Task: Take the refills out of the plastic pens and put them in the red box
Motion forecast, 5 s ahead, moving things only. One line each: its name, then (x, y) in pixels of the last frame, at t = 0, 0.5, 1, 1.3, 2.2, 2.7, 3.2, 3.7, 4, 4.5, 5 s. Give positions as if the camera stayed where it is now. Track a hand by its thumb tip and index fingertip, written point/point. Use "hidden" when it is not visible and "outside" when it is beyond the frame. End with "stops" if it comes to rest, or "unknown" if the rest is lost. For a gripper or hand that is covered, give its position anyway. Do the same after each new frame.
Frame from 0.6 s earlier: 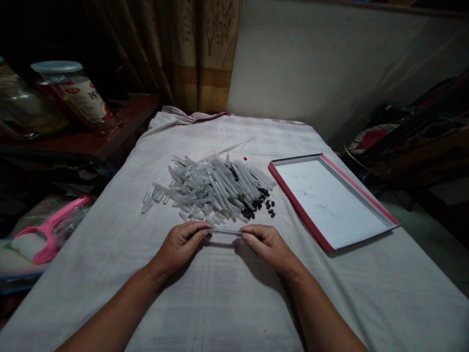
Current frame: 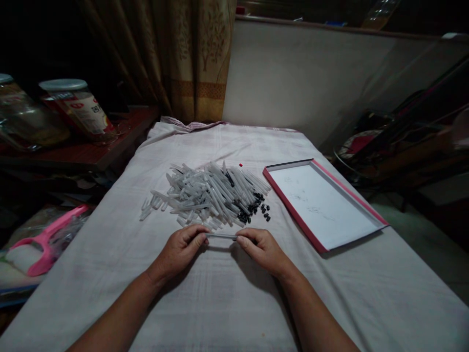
translucent plastic pen: (221, 236) (294, 176) (275, 180) (274, 180) hidden hidden hidden hidden hidden hidden hidden
translucent plastic pen: hidden hidden hidden hidden hidden hidden (226, 213) (207, 220) (185, 217) (194, 226) (197, 226)
left hand: (206, 235)/(209, 236) (205, 226)/(205, 219) (205, 227)/(205, 222) (205, 227)/(206, 222) (204, 227)/(206, 223) (204, 228)/(206, 223) (200, 230)/(202, 218) (195, 231)/(196, 225) (186, 223)/(185, 223) (196, 229)/(197, 230) (199, 233)/(199, 225)
right hand: (236, 239)/(232, 247) (300, 183)/(296, 185) (281, 188)/(276, 184) (281, 187)/(275, 183) (268, 190)/(265, 190) (270, 193)/(268, 193) (252, 211)/(249, 210) (235, 220)/(229, 217) (229, 204)/(223, 203) (266, 216)/(260, 215) (262, 213)/(260, 203)

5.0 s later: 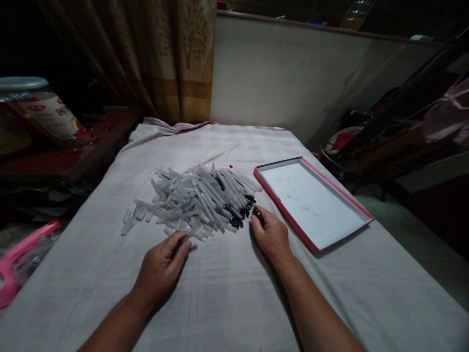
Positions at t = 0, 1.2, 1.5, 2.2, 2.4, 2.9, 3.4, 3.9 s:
translucent plastic pen: (186, 237) (188, 238) (188, 239) (198, 243) (200, 243) (207, 246) stops
thin black pen refill: hidden hidden (259, 204) (235, 225) (235, 226) hidden hidden hidden
left hand: (188, 244)/(188, 235) (190, 245)/(191, 237) (190, 245)/(191, 237) (196, 252)/(199, 242) (196, 253)/(200, 243) (201, 256)/(205, 247) (200, 254)/(204, 245) (199, 254)/(205, 241)
right hand: (254, 216)/(252, 205) (251, 206)/(248, 206) (269, 206)/(268, 205) (255, 213)/(255, 213) (253, 216)/(252, 216) (215, 251)/(208, 238) (257, 224)/(253, 220) (263, 224)/(262, 221)

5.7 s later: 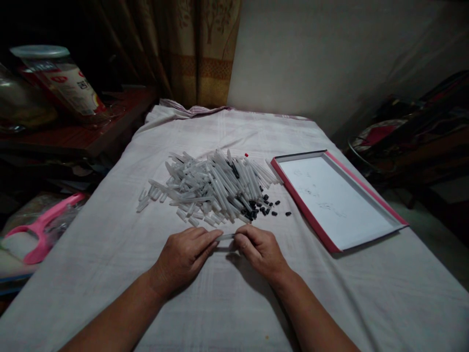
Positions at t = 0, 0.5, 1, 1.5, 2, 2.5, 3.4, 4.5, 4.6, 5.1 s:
translucent plastic pen: (224, 237) (224, 236) (222, 237) (223, 236) (221, 236) (226, 233) (254, 223) (227, 243) (227, 243) (228, 227)
left hand: (216, 245)/(222, 235) (215, 244)/(221, 234) (214, 244)/(220, 234) (216, 245)/(220, 234) (210, 239)/(208, 239) (206, 235)/(206, 236) (207, 221)/(209, 216) (213, 243)/(218, 240) (213, 244)/(218, 241) (214, 230)/(216, 222)
right hand: (236, 237)/(234, 243) (238, 238)/(233, 234) (237, 238)/(231, 232) (240, 237)/(233, 233) (243, 234)/(241, 244) (245, 229)/(246, 243) (259, 226)/(249, 222) (240, 246)/(233, 249) (239, 246)/(231, 251) (240, 232)/(234, 239)

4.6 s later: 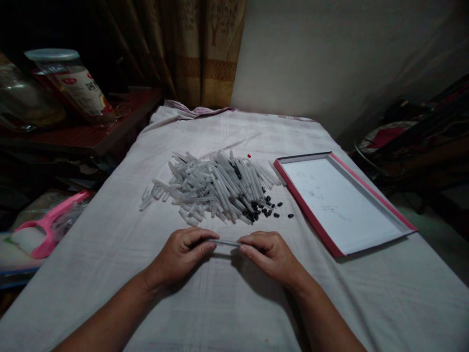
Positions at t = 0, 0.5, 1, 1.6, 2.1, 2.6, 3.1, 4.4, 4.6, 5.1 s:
translucent plastic pen: (227, 242) (229, 227) (300, 172) (289, 175) (291, 175) (300, 181) stops
translucent plastic pen: hidden hidden hidden hidden hidden hidden (225, 217) (203, 220) (207, 222) (211, 221)
thin black pen refill: hidden hidden hidden hidden hidden hidden hidden (279, 163) (268, 191) (268, 216)
left hand: (214, 244)/(219, 241) (215, 230)/(217, 222) (214, 223)/(212, 210) (214, 224)/(214, 213) (214, 224)/(214, 213) (215, 225)/(214, 213) (214, 223)/(213, 213) (208, 225)/(211, 219) stops
right hand: (240, 247)/(232, 251) (242, 233)/(235, 240) (304, 175)/(299, 177) (291, 177)/(287, 177) (293, 178)/(289, 178) (263, 191)/(264, 197) (239, 220)/(236, 222) (299, 178)/(297, 180) (300, 198)/(300, 200) (303, 206)/(303, 208)

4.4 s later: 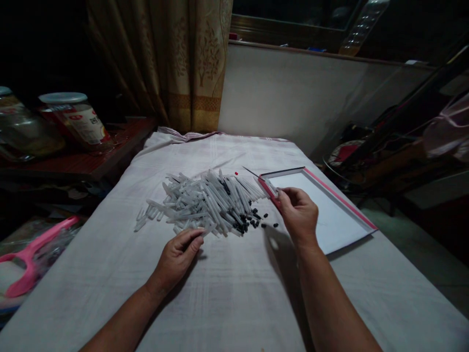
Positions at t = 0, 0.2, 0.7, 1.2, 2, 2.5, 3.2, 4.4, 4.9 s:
translucent plastic pen: (198, 236) (202, 237) (205, 236) (187, 253) (203, 238) (204, 239) (214, 242) (220, 244) (219, 244)
thin black pen refill: (261, 180) (254, 204) (255, 226) (243, 232) (250, 228) (249, 227) hidden hidden hidden
left hand: (203, 239)/(205, 234) (202, 242)/(208, 235) (203, 242)/(205, 236) (192, 233)/(193, 226) (195, 244)/(196, 237) (198, 247)/(199, 239) (206, 253)/(210, 247) (209, 252)/(215, 245) (209, 253)/(214, 247)
right hand: (278, 192)/(277, 194) (278, 208)/(280, 210) (281, 215)/(283, 217) (269, 219)/(270, 221) (277, 219)/(280, 221) (273, 220)/(276, 222) (233, 248)/(224, 233) (235, 241)/(232, 237) (238, 244)/(230, 241)

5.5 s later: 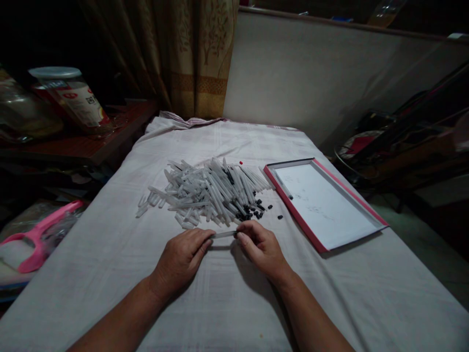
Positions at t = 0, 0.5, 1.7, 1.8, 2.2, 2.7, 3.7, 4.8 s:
translucent plastic pen: (221, 235) (221, 235) (222, 235) (222, 234) (221, 236) (222, 232) (232, 223) (222, 230)
left hand: (209, 242)/(215, 236) (209, 242)/(215, 236) (209, 242)/(214, 236) (209, 241)/(214, 236) (209, 242)/(214, 237) (207, 240)/(210, 236) (189, 220)/(191, 216) (200, 233)/(206, 228)
right hand: (239, 235)/(237, 234) (237, 235)/(234, 237) (238, 235)/(235, 237) (237, 236)/(234, 234) (237, 236)/(235, 235) (240, 233)/(237, 230) (247, 228)/(242, 223) (243, 235)/(238, 231)

